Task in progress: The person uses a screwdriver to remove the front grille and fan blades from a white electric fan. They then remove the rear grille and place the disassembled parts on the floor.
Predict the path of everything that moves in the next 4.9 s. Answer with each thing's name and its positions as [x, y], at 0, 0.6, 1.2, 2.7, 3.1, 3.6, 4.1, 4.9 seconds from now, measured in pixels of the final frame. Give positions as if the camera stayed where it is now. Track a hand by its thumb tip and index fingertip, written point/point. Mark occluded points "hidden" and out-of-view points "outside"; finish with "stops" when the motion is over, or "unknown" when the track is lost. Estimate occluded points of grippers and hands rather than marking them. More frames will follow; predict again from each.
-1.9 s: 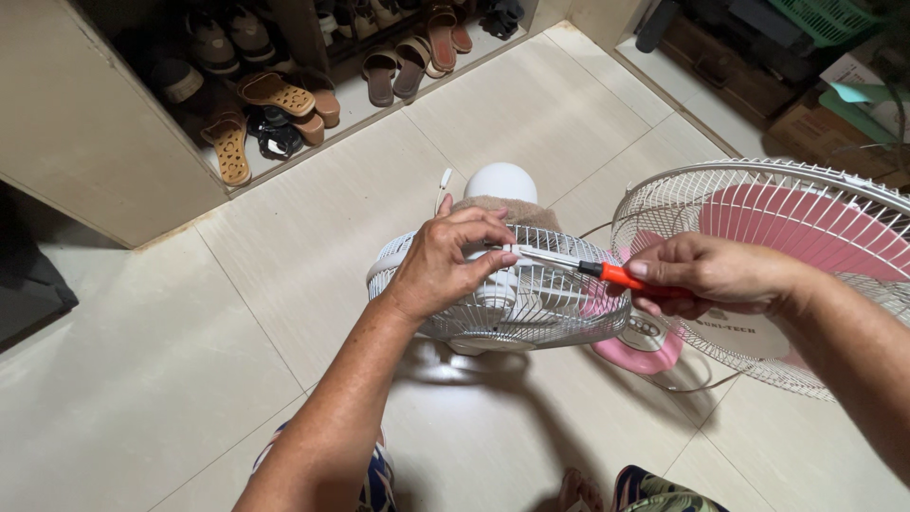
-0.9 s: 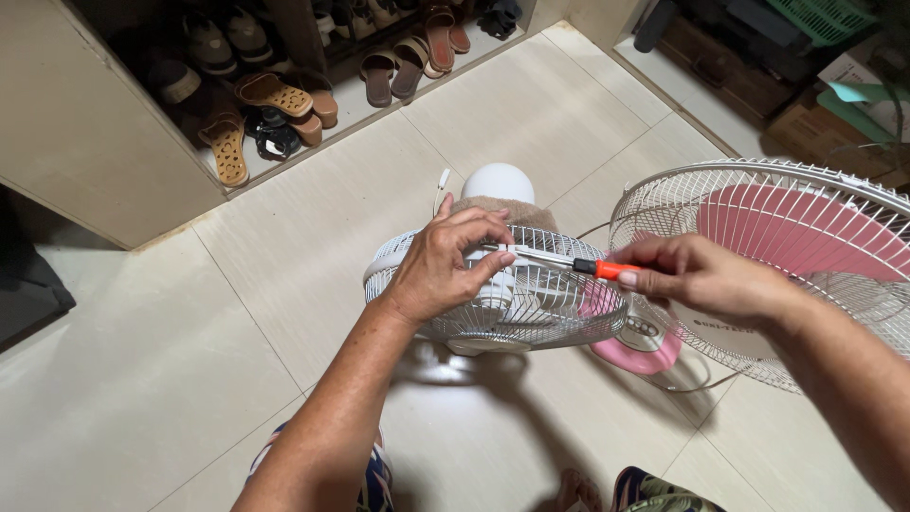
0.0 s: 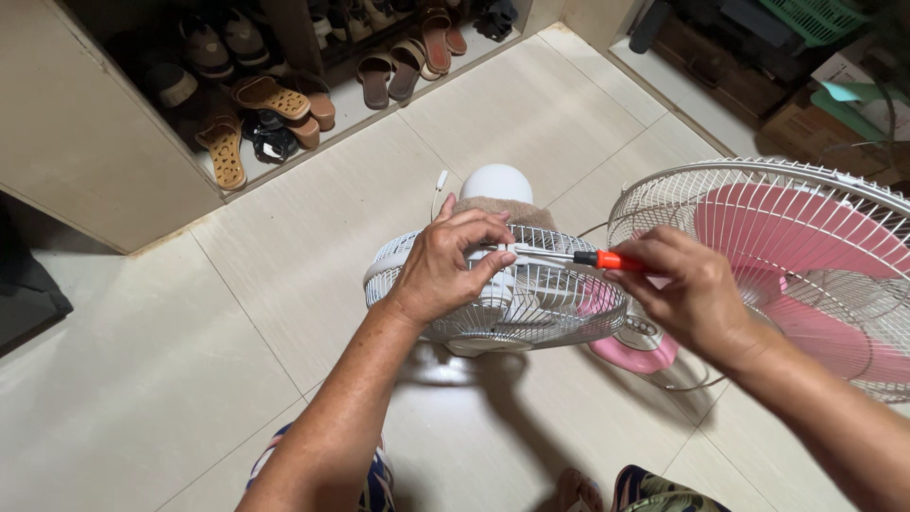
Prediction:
left hand: [510, 257]/[510, 245] [505, 264]/[503, 250] [507, 259]/[505, 247] [506, 264]/[506, 246] [498, 268]/[496, 244] [503, 261]/[499, 240] [499, 258]/[485, 239] [490, 246]/[488, 249]
right hand: [614, 270]/[613, 254] [644, 258]/[640, 294] [640, 268]/[630, 244] [625, 270]/[612, 243] [621, 254]/[615, 282] [621, 267]/[619, 246] [634, 255]/[634, 286] [628, 281]/[629, 253]

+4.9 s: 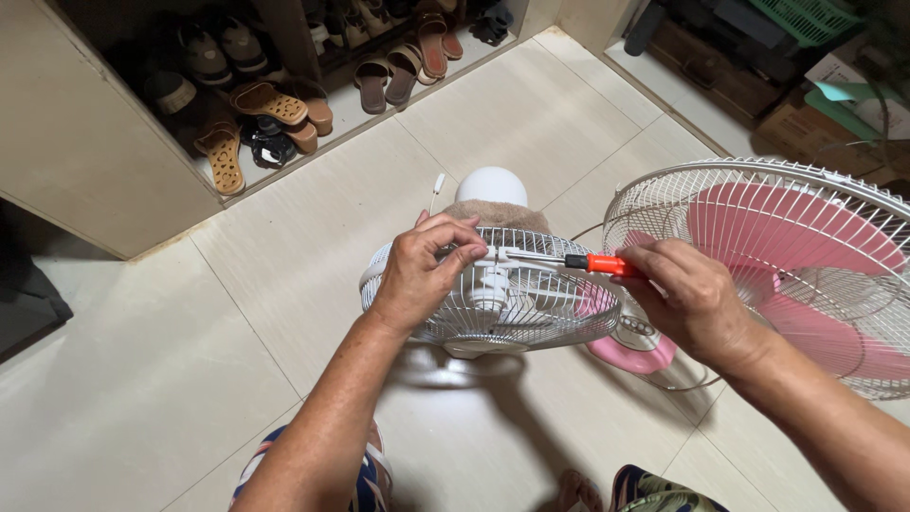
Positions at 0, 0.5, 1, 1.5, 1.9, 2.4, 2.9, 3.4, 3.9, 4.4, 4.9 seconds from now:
left hand: [484, 249]/[483, 252] [505, 267]/[500, 250] [501, 264]/[498, 249] [505, 270]/[499, 250] [503, 257]/[495, 248] [504, 258]/[498, 249] [510, 261]/[504, 254] [510, 261]/[503, 251] [513, 261]/[506, 254] [512, 271]/[505, 259] [498, 266]/[494, 253]
right hand: [623, 282]/[623, 255] [624, 272]/[620, 297] [622, 274]/[616, 255] [627, 272]/[618, 285] [610, 264]/[598, 259] [609, 295]/[594, 267] [616, 282]/[601, 291] [607, 281]/[598, 254] [634, 273]/[624, 289] [627, 280]/[623, 257] [612, 279]/[612, 271]

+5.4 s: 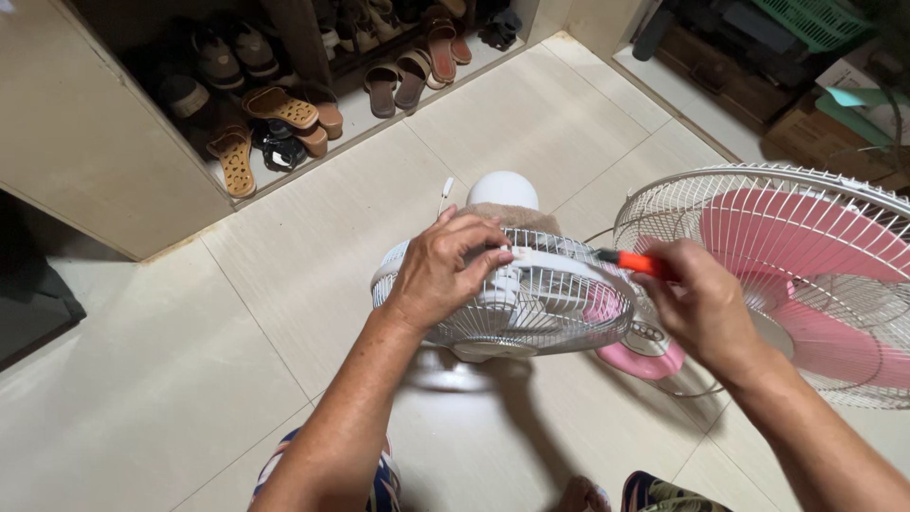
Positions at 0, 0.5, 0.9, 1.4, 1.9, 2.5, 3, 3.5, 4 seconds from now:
orange-handled screwdriver: [626, 260] [643, 289] [650, 293] [654, 257] [641, 260] [631, 278] [626, 271] [623, 278] [620, 270]
left hand: [510, 254]/[505, 245] [509, 255]/[508, 239] [512, 259]/[509, 239] [545, 271]/[538, 241] [547, 269]/[541, 249] [541, 270]/[535, 253] [535, 266]/[530, 249] stops
right hand: [640, 275]/[647, 254] [616, 285]/[617, 271] [627, 282]/[626, 268] [665, 261]/[662, 254] [657, 272]/[649, 254] [643, 275]/[625, 284] [632, 286]/[624, 270] [643, 265]/[628, 293] [630, 280]/[614, 281]

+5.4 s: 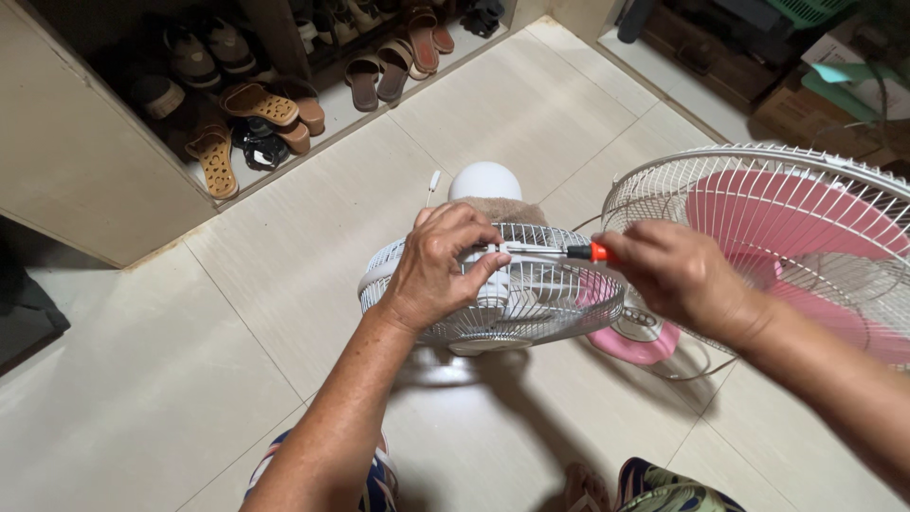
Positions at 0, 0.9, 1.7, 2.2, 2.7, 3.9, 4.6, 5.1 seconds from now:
right hand: [612, 265]/[596, 243] [620, 268]/[608, 256] [623, 264]/[616, 291] [621, 270]/[612, 249] [630, 254]/[634, 292] [621, 278]/[610, 260] [630, 267]/[632, 292] [631, 267]/[626, 285]

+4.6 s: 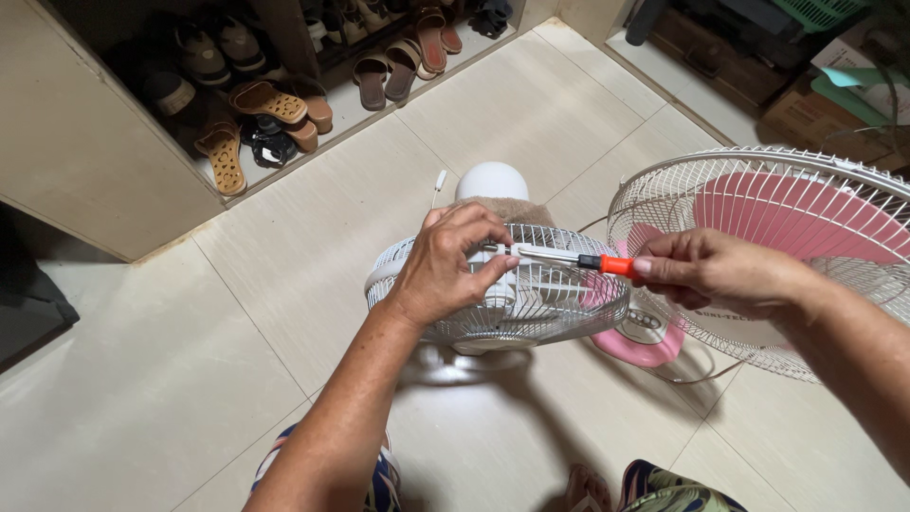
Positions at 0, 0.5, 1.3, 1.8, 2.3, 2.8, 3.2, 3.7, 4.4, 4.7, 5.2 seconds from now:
orange-handled screwdriver: [607, 265] [607, 266] [605, 264] [606, 266] [605, 255] [602, 271] [603, 255] [602, 270] [604, 255] [622, 251] [625, 266]
left hand: [515, 264]/[508, 249] [517, 264]/[509, 244] [515, 263]/[508, 245] [515, 261]/[507, 244] [514, 260]/[505, 246] [515, 264]/[507, 248] [513, 259]/[503, 247] [515, 260]/[504, 245] [517, 258]/[504, 244] [507, 272]/[499, 241] [476, 262]/[469, 246]
right hand: [636, 269]/[638, 295] [637, 270]/[632, 287] [628, 283]/[616, 259] [624, 262]/[613, 285] [626, 277]/[628, 252] [625, 271]/[626, 303] [623, 273]/[616, 259] [620, 266]/[607, 284] [612, 266]/[614, 246] [624, 260]/[629, 243] [607, 281]/[608, 259]

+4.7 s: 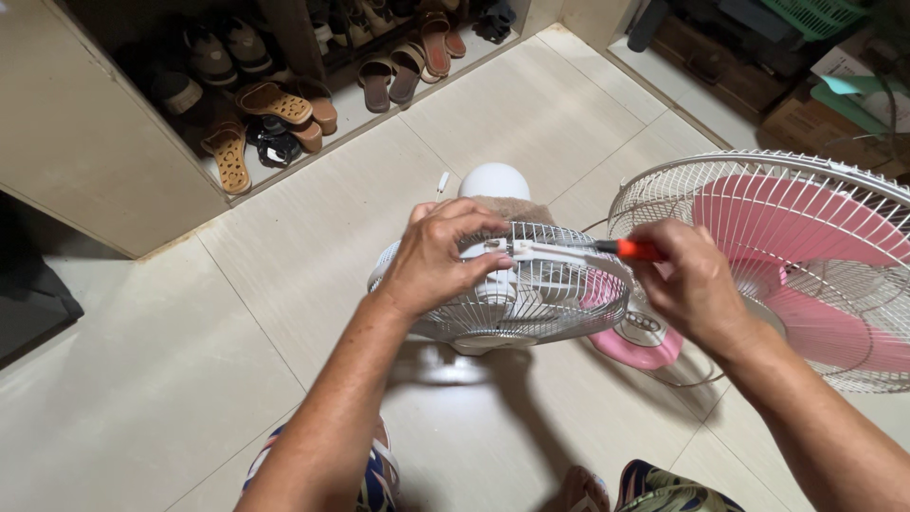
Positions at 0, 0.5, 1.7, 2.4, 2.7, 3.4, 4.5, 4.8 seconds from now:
orange-handled screwdriver: [624, 247] [628, 262] [620, 255] [624, 247] [615, 247] [604, 257] [605, 244] [611, 252]
left hand: [509, 266]/[502, 236] [479, 256]/[472, 240] [510, 260]/[506, 233] [527, 261]/[516, 240] [524, 258]/[515, 238] [507, 263]/[483, 235] [507, 254]/[498, 237] [514, 263]/[506, 241]
right hand: [626, 256]/[631, 239] [610, 278]/[611, 255] [615, 270]/[622, 259] [643, 260]/[629, 240] [632, 259]/[621, 234] [622, 262]/[612, 254] [638, 261]/[624, 243] [635, 275]/[615, 264]

